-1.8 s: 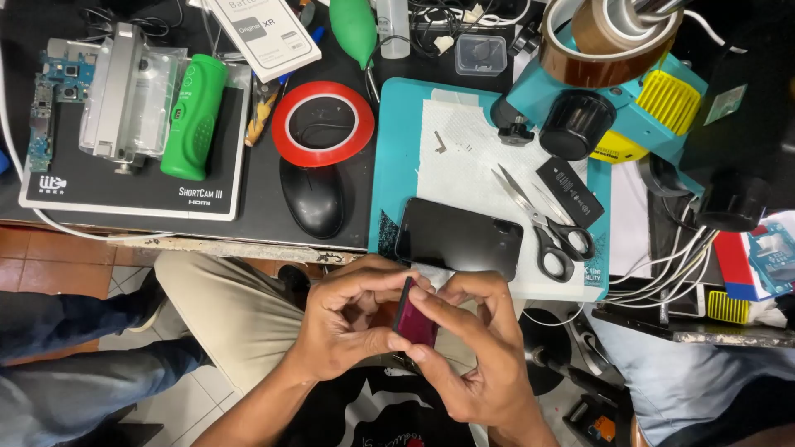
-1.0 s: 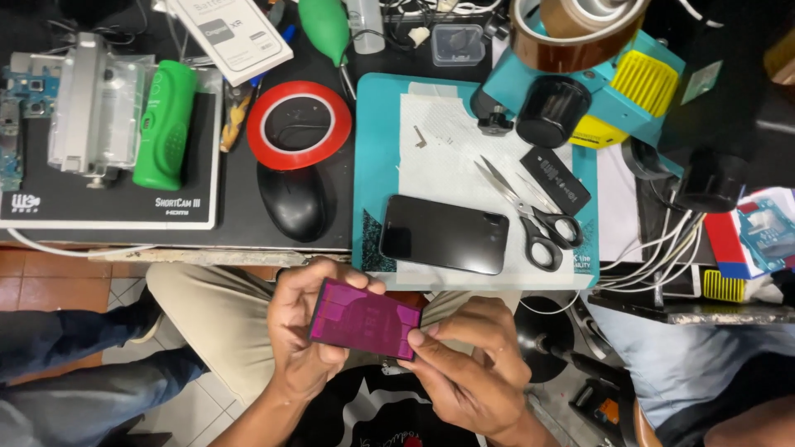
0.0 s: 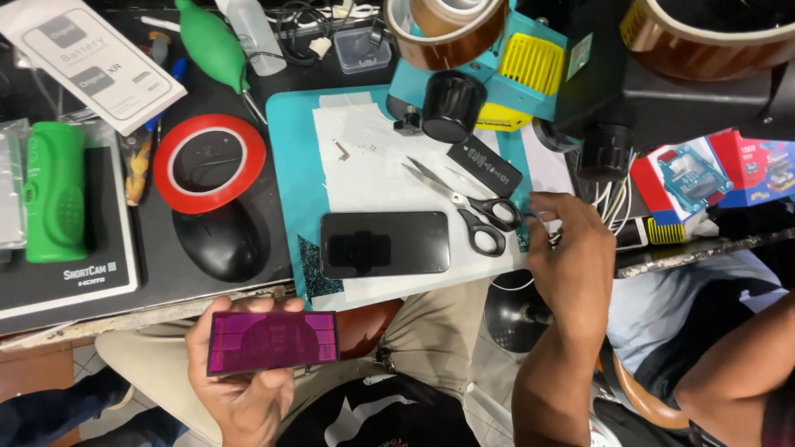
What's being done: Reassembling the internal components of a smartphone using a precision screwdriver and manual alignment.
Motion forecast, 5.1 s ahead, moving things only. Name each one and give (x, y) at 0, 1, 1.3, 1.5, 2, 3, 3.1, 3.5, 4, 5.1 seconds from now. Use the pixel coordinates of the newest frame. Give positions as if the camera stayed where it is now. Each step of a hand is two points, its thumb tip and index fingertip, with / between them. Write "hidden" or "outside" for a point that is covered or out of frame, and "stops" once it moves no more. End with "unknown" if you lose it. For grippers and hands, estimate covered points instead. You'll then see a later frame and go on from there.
phone battery with magenta film backing: (273, 341) (286, 332) (306, 353) (306, 374) (300, 413) (304, 431) (305, 430) (301, 431) (299, 436) (299, 439)
thin metal tweezers: (472, 181) (548, 235) (481, 385) (451, 407) (422, 431) (429, 442) (430, 440) (425, 438) (422, 439) (420, 445)
left hand: (273, 375)/(223, 303) (291, 367)/(240, 298) (314, 392)/(255, 321) (325, 409)/(241, 353) (335, 439)/(252, 413) outside/(238, 443) outside/(243, 443) outside outside outside
right hand: (538, 222)/(531, 203) (551, 240)/(549, 236) (419, 384)/(420, 376) (413, 418)/(381, 391) outside/(367, 407) outside/(372, 416) outside/(374, 415) outside/(369, 414) outside/(371, 417) outside/(367, 423)

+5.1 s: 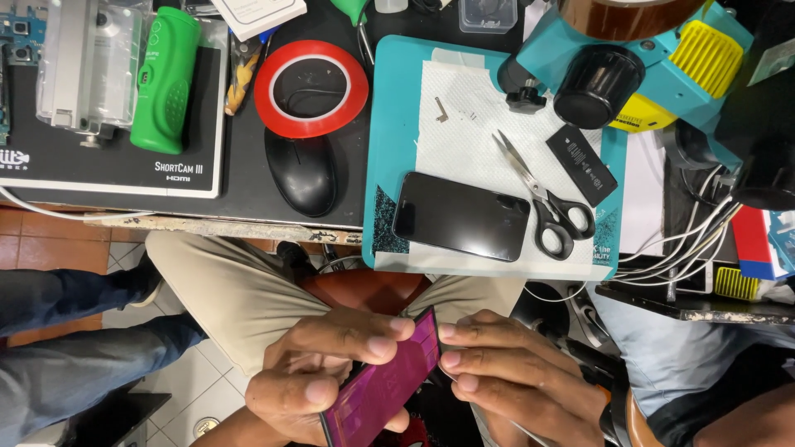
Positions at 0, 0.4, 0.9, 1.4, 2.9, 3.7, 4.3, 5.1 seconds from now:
phone battery with magenta film backing: (383, 382) (384, 381) (387, 386) (369, 370) (349, 328) (355, 331) (355, 331) (369, 325)
thin metal tweezers: (515, 423) (514, 423) (516, 424) (591, 297) (418, 441) outside (428, 442) (509, 319)
left hand: (404, 417)/(322, 388) (362, 404)/(339, 384) (413, 425)/(329, 404) (391, 407)/(318, 359) (362, 356)/(321, 306) (372, 355)/(317, 322) (373, 351)/(316, 323) (387, 355)/(313, 293)
right hand: outside/(448, 386) outside/(445, 381) (501, 442)/(448, 382) (521, 238)/(514, 247) (353, 432)/(335, 401) (356, 409)/(354, 403) (350, 411)/(357, 397) (432, 278)/(439, 288)

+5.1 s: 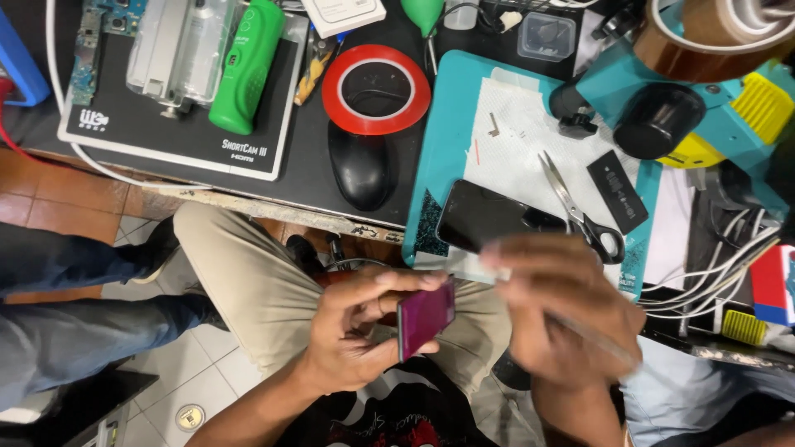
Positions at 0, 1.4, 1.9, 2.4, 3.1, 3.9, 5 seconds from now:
phone battery with magenta film backing: (426, 318) (433, 305) (494, 323) (580, 295) (617, 290) (509, 247) (501, 239)
thin metal tweezers: (571, 324) (615, 205) (611, 200) stops
left hand: (434, 350)/(385, 280) (430, 338)/(402, 264) (483, 359)/(479, 279) (476, 280)/(509, 222) (475, 251)/(498, 204) (506, 196)/(490, 186) (503, 201)/(489, 189)
right hand: (494, 279)/(509, 288) (649, 235)/(647, 232) (531, 344)/(525, 299) (574, 320)/(577, 307) (599, 309)/(617, 299) (550, 243)/(543, 259) (542, 237)/(536, 252)

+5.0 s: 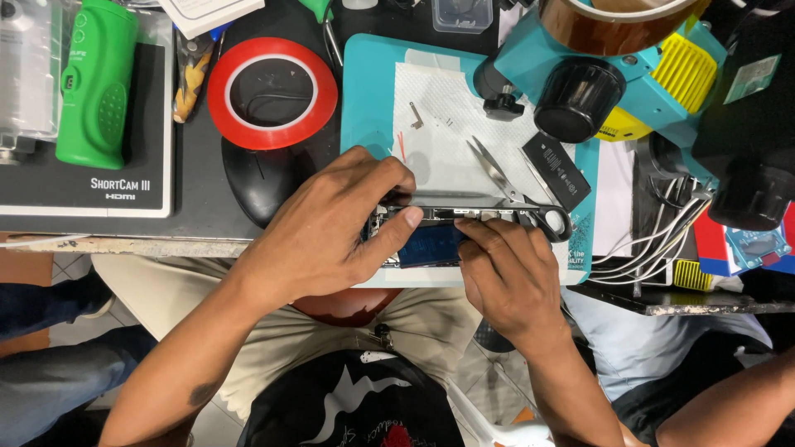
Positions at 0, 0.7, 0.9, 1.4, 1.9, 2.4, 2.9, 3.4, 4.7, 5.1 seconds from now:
left hand: (415, 215)/(404, 198) (416, 218)/(403, 201) (415, 218)/(403, 201) (416, 220)/(403, 201) (415, 220)/(402, 201) (417, 222)/(402, 202) (415, 224)/(400, 203) (415, 226)/(402, 204) (414, 234)/(421, 208) (412, 233)/(422, 209)
right hand: (474, 238)/(470, 253) (467, 234)/(462, 247) (468, 237)/(469, 254) (470, 237)/(466, 254) (480, 242)/(459, 249) (477, 242)/(468, 253) (477, 239)/(465, 253) (451, 256)/(466, 251) (449, 267)/(462, 237) (450, 266)/(464, 240)

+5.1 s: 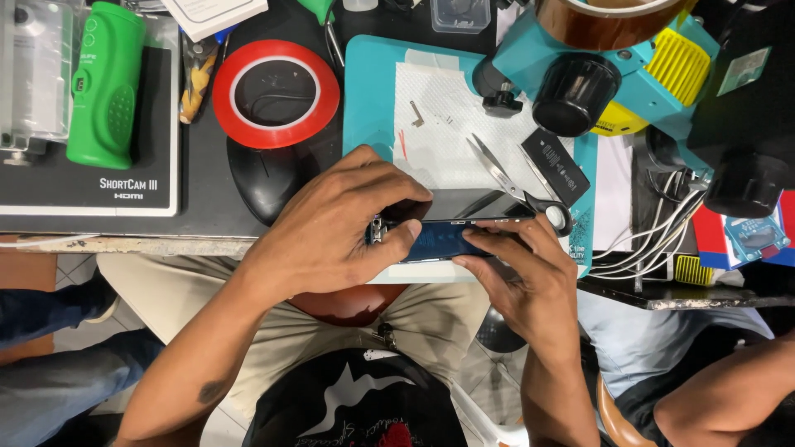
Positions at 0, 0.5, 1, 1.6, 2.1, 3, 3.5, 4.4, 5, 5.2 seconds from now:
right hand: (453, 260)/(467, 234) (452, 259)/(461, 235) (451, 258)/(458, 234) (449, 255)/(448, 245) (460, 255)/(459, 243) (458, 270)/(448, 260) (450, 275)/(448, 253) (425, 265)/(461, 224) stops

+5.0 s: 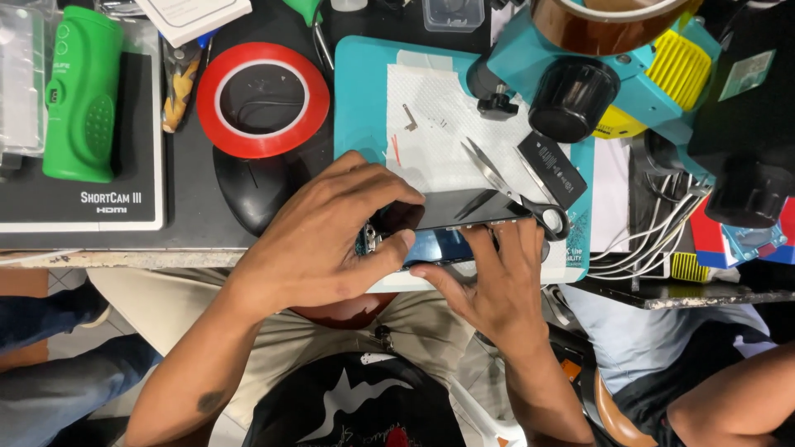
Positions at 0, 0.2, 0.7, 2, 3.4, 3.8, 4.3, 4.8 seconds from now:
left hand: (411, 236)/(418, 208) (412, 235)/(418, 207) (412, 236)/(417, 209) (410, 236)/(413, 207) (413, 221)/(410, 201) (408, 213)/(409, 197) stops

